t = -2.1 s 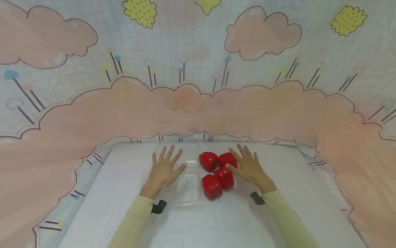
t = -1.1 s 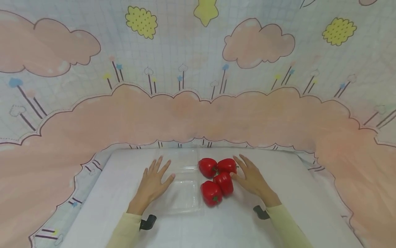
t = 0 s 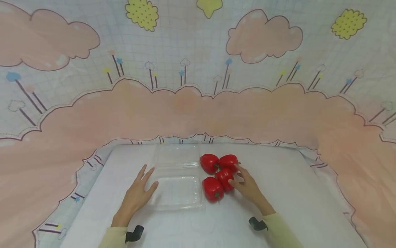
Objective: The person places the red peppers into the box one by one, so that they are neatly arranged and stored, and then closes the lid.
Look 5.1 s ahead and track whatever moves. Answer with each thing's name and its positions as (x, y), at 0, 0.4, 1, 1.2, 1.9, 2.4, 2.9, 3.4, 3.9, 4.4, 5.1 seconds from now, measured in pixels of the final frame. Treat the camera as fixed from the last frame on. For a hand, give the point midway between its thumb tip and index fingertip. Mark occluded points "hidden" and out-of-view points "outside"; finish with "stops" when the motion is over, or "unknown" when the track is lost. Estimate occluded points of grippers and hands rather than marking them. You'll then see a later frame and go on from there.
red bell pepper: (225, 179) (225, 179) (225, 179) (225, 178) (227, 177) (230, 172) (224, 169) (214, 166) (201, 167) (184, 172) (172, 177)
left hand: (151, 175) (147, 180) (147, 185) stops
right hand: (228, 173) (224, 175) (222, 175) (222, 175) (225, 174) (228, 168) (221, 166) (211, 165) (199, 164) (182, 168) (168, 173)

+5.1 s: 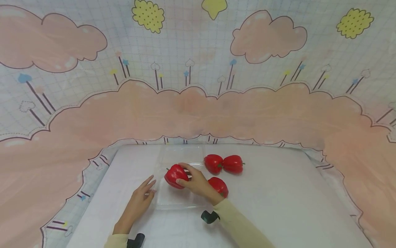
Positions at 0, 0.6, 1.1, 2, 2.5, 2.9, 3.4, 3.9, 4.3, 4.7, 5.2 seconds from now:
right hand: (173, 172) (167, 174) (165, 175) (167, 177) (169, 176) (168, 172) (171, 168) (181, 166) (193, 166) (207, 165) (221, 162)

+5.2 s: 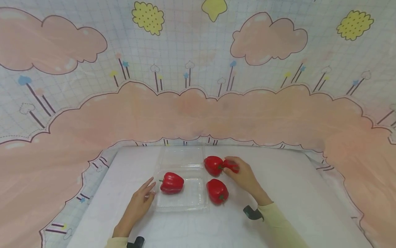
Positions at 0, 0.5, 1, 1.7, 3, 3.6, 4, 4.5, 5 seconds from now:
red bell pepper: (231, 165) (231, 165) (231, 165) (231, 165) (237, 161) (239, 154) (235, 152) (226, 153) (218, 158)
right hand: (221, 164) (232, 161) (239, 161) (236, 163) (236, 159) (239, 153) (235, 150) (226, 150) (218, 155)

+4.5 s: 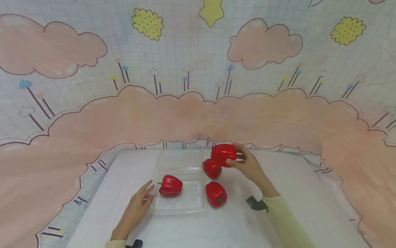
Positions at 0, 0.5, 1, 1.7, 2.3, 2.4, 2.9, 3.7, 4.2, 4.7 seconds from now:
red bell pepper: (224, 155) (216, 159) (206, 169) (195, 180) (185, 186) (183, 187) (177, 191) (174, 197) stops
right hand: (225, 153) (216, 158) (207, 167) (196, 176) (186, 182) (184, 183) (178, 187) (174, 193) stops

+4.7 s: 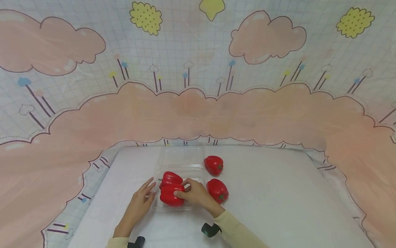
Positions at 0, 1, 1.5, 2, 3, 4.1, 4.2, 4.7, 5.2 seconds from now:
right hand: (174, 192) (172, 193) (173, 191) (176, 186) (190, 176) (215, 176) (216, 177) (215, 185) (215, 187)

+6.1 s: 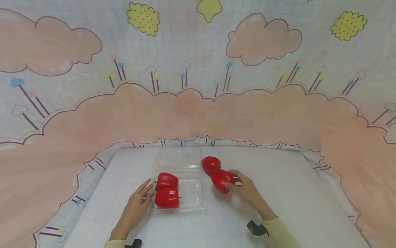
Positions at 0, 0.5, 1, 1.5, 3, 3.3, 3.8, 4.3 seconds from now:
red bell pepper: (222, 181) (219, 176) (210, 173) (200, 174) (189, 179) (190, 179) (189, 181) (190, 182)
right hand: (221, 178) (218, 174) (209, 171) (199, 172) (186, 177) (187, 177) (185, 179) (185, 180)

